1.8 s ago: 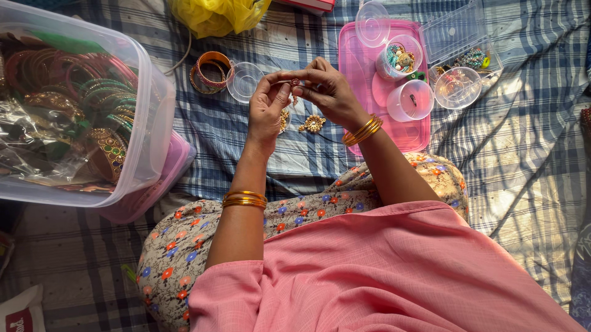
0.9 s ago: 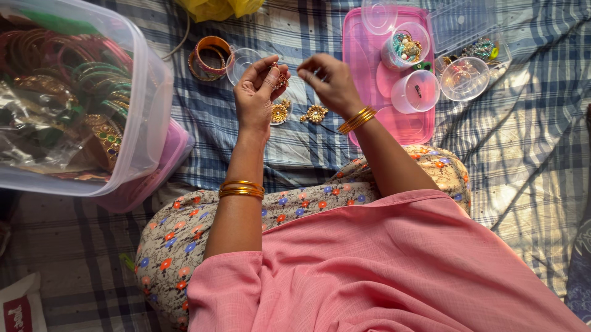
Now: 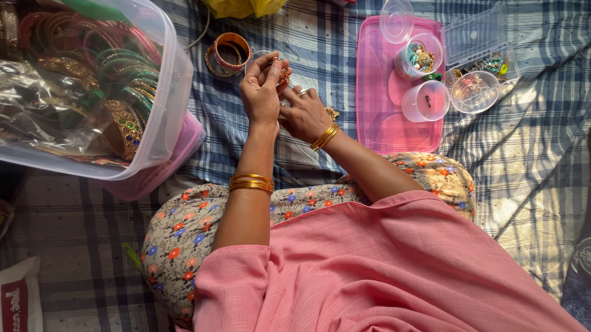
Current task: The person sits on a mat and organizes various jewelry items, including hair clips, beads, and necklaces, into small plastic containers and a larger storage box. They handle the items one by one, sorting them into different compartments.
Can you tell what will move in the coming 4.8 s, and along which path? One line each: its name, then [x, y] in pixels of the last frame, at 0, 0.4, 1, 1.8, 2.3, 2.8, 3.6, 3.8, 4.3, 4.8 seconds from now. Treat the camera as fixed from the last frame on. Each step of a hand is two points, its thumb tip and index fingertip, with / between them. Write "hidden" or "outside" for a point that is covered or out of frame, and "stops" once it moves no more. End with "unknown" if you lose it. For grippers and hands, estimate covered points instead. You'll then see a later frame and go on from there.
copper beaded jewelry cluster: [284, 77] [285, 75] [286, 79] [294, 76] [297, 77] [293, 84] [283, 72] [281, 72] [286, 78] [296, 82]
small copper jewelry piece: hidden hidden hidden hidden hidden hidden hidden hidden [320, 58] [308, 54]
left hand: [276, 62]/[277, 54] [277, 62]/[278, 54] [277, 64]/[279, 55] [282, 65]/[283, 57] [287, 68]/[290, 59] [286, 69]/[290, 60] [272, 59]/[276, 52] [273, 58]/[276, 51] [277, 61]/[280, 57] [290, 67]/[298, 60]
right hand: [281, 119]/[281, 110] [279, 119]/[280, 112] [278, 115]/[276, 102] [304, 67]/[305, 60] [306, 66]/[313, 59] [302, 68]/[307, 60] [313, 113]/[295, 115] [302, 119]/[295, 115] [324, 60]/[331, 53] [309, 60]/[315, 58]

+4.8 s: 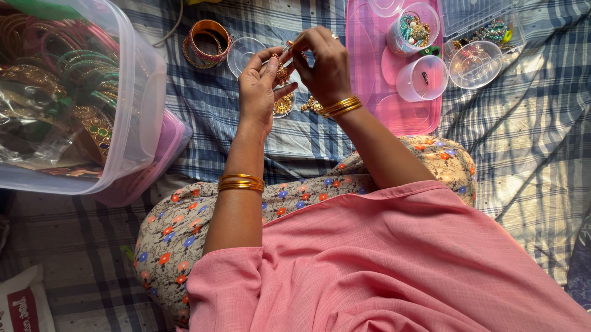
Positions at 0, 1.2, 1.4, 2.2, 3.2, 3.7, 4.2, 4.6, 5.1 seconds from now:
copper beaded jewelry cluster: [281, 73] [279, 65] [277, 62] [269, 60] [277, 69] [279, 65] [270, 67] [255, 74] [239, 123]
small copper jewelry piece: [290, 43] [273, 49] hidden hidden hidden hidden hidden hidden hidden
left hand: [273, 58]/[281, 50] [274, 54]/[275, 42] [268, 53]/[269, 44] [256, 49]/[254, 40] [266, 54]/[269, 48] [263, 55]/[270, 45] [263, 55]/[265, 46] [252, 64]/[252, 55] [238, 111]/[232, 109]
right hand: [292, 49]/[298, 46] [283, 53]/[287, 47] [289, 48]/[295, 42] [296, 48]/[294, 45] [284, 56]/[284, 49] [289, 46]/[287, 43] [301, 35]/[298, 39] [301, 46]/[299, 48] [291, 76]/[290, 74]

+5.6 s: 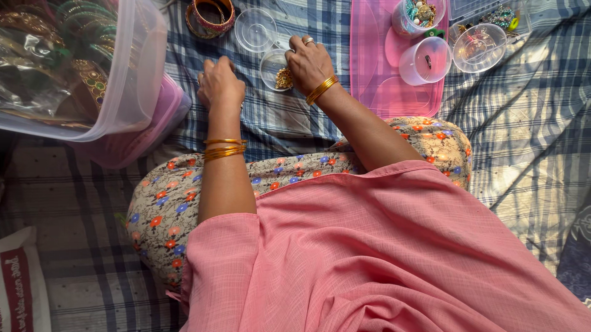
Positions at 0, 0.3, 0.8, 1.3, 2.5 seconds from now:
small gold earring: hidden [282, 61] [282, 49] [278, 46] [285, 48]
left hand: [237, 82]/[233, 68] [258, 66]/[251, 56] [280, 51]/[278, 44] [276, 49]/[277, 43] [285, 50]/[278, 45]
right hand: [294, 62]/[295, 62] [287, 60]/[288, 57] [285, 49]/[288, 48] [284, 44]/[286, 45] [283, 39]/[285, 45]

